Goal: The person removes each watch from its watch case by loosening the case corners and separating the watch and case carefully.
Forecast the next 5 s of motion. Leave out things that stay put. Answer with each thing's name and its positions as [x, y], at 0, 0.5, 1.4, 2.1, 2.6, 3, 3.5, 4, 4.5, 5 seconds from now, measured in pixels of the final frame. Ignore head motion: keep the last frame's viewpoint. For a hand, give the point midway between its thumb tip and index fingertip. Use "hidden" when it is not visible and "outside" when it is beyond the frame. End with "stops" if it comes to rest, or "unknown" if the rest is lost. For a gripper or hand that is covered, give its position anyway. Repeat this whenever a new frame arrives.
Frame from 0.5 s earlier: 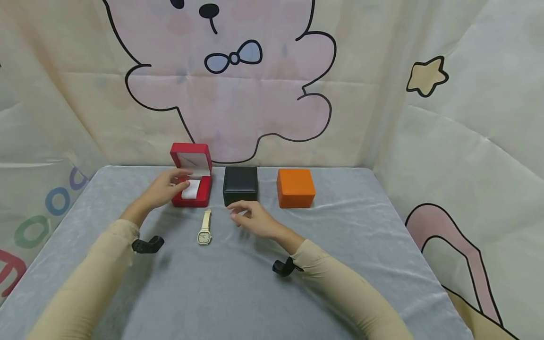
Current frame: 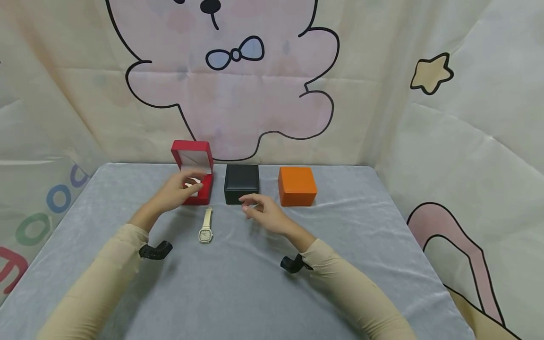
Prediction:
left hand: [206, 181] [216, 184] [230, 181] [234, 176] stops
right hand: [244, 205] [255, 200] [264, 196] [261, 191] stops

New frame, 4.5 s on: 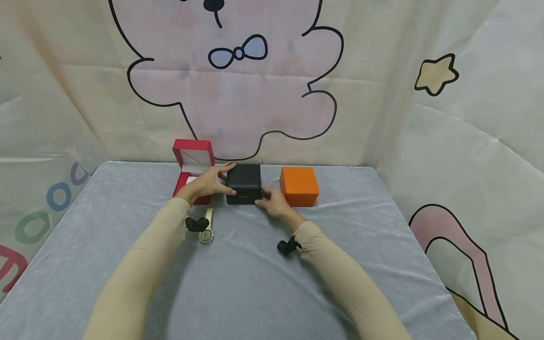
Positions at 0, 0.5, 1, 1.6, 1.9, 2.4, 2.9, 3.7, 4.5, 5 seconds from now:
left hand: [239, 177] [239, 175] [239, 173] [240, 170] [239, 169] [240, 166] [239, 161] [236, 153] [230, 149] [229, 148]

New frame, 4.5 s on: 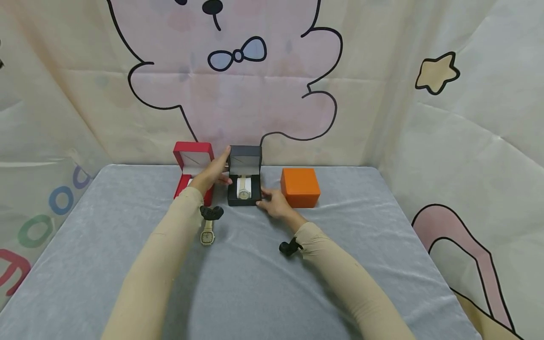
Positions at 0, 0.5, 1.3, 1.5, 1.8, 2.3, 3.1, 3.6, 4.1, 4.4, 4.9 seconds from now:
left hand: [230, 151] [230, 150] [229, 153] [228, 154] [227, 158] [229, 170] [240, 177] [244, 182] stops

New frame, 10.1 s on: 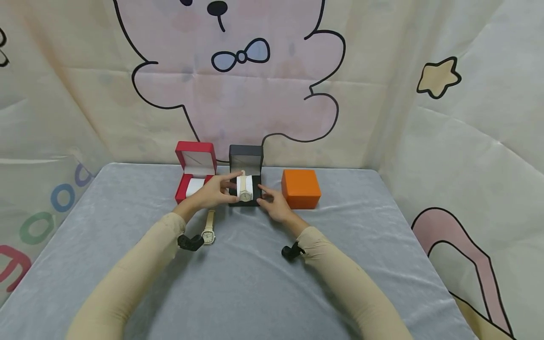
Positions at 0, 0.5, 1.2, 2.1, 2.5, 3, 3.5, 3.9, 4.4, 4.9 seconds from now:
round-faced watch on white cushion: [245, 188] [244, 192] [244, 197] [249, 204] [250, 208] [251, 209] [252, 211] [252, 212] [251, 213] [252, 207]
left hand: [243, 185] [243, 191] [243, 195] [248, 202] [249, 206] stops
right hand: [261, 192] [261, 192] [263, 192] [251, 198] [250, 207] [248, 209] [247, 211] [248, 212] [248, 212] [247, 207]

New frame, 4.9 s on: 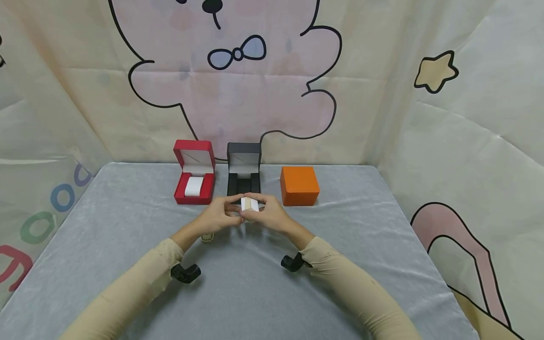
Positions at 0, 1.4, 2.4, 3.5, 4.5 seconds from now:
right hand: [245, 204] [248, 207] [247, 215] [247, 209] [249, 211]

